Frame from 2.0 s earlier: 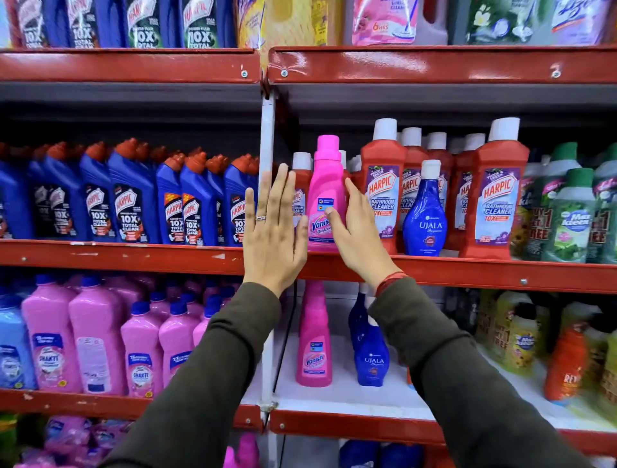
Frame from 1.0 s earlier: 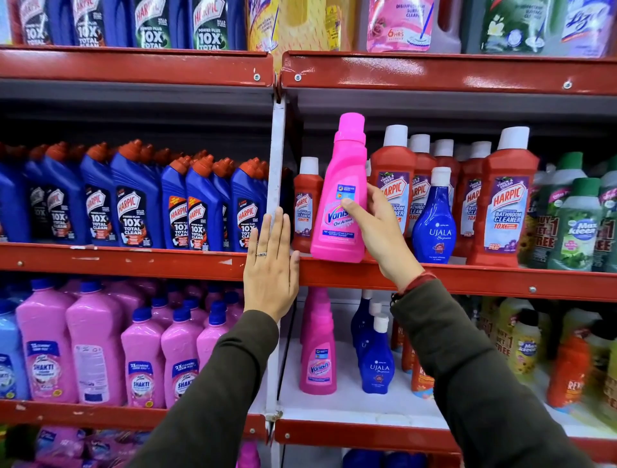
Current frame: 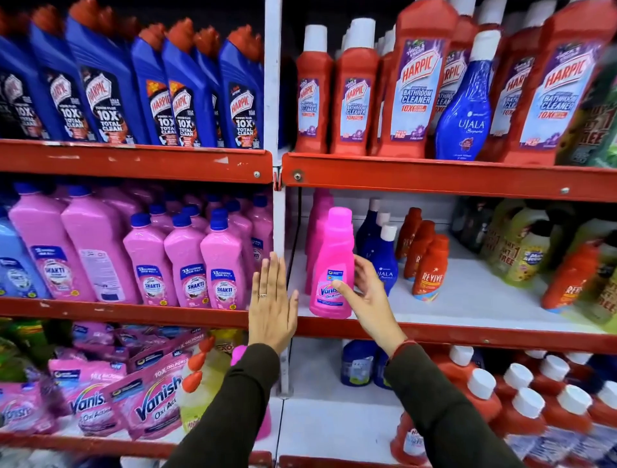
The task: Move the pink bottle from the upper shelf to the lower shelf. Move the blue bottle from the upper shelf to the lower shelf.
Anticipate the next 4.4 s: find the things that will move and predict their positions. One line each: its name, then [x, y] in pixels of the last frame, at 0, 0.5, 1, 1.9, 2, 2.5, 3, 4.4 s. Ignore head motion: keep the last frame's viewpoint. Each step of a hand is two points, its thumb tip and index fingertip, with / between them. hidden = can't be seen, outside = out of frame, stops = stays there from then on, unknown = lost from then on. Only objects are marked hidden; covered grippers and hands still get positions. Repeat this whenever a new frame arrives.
blue Ujala bottle: [467, 106] [467, 106] [467, 106] [467, 106] [467, 106] [468, 109] [486, 92] [396, 277]
left hand: [290, 288]/[274, 256] [292, 291]/[273, 264] [292, 292]/[273, 264] [387, 178]/[368, 135] [391, 162]/[377, 116] [391, 149]/[381, 104] [390, 151]/[381, 106] [347, 299]/[333, 268]
right hand: [335, 283]/[346, 257] [331, 285]/[341, 262] [326, 284]/[337, 262] [444, 182]/[486, 143] [461, 157]/[503, 120] [466, 117]/[471, 104] [493, 99]/[499, 82] [397, 287]/[405, 268]

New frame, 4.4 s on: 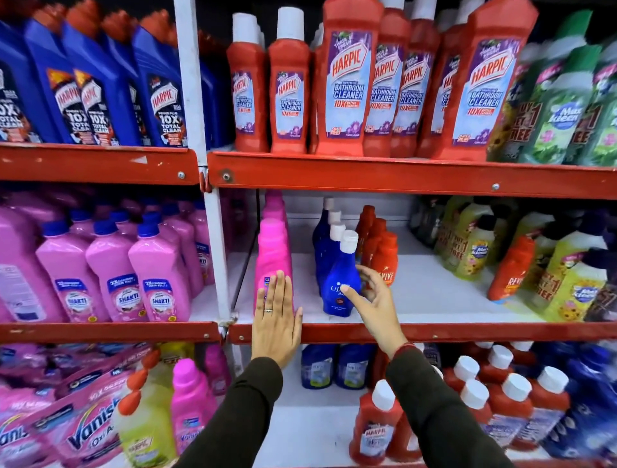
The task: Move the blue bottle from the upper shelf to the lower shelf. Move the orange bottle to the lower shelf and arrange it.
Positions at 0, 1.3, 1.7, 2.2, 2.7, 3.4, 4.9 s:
orange Revive bottle: [511, 269] [511, 269] [511, 269] [514, 268] [464, 262] [396, 281] [397, 285]
left hand: [294, 303]/[277, 272] [351, 297]/[342, 262] [355, 298]/[345, 264] [355, 298]/[344, 264] [355, 298]/[346, 265] [355, 298]/[345, 265] [393, 277]/[380, 281]
right hand: [344, 288]/[352, 268] [384, 278]/[394, 257] [482, 262]/[531, 252] [511, 262]/[527, 260] [463, 254]/[480, 247] [389, 274]/[409, 265] [419, 280]/[399, 276]

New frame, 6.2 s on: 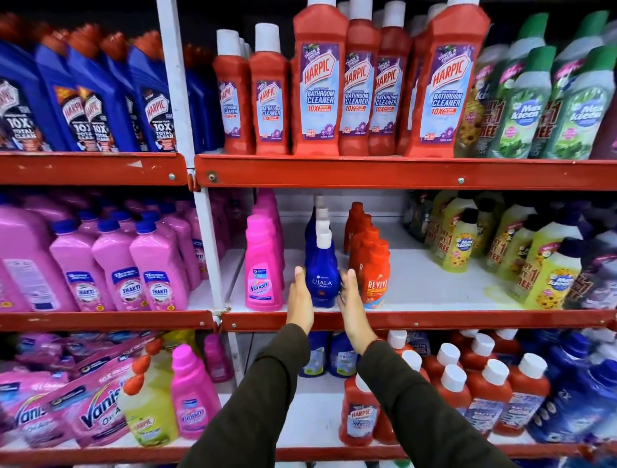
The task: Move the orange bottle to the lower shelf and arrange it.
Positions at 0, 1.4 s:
left hand: [302, 263]/[309, 270] [242, 267]/[258, 274]
right hand: [348, 274]/[331, 270] [283, 278]/[270, 276]

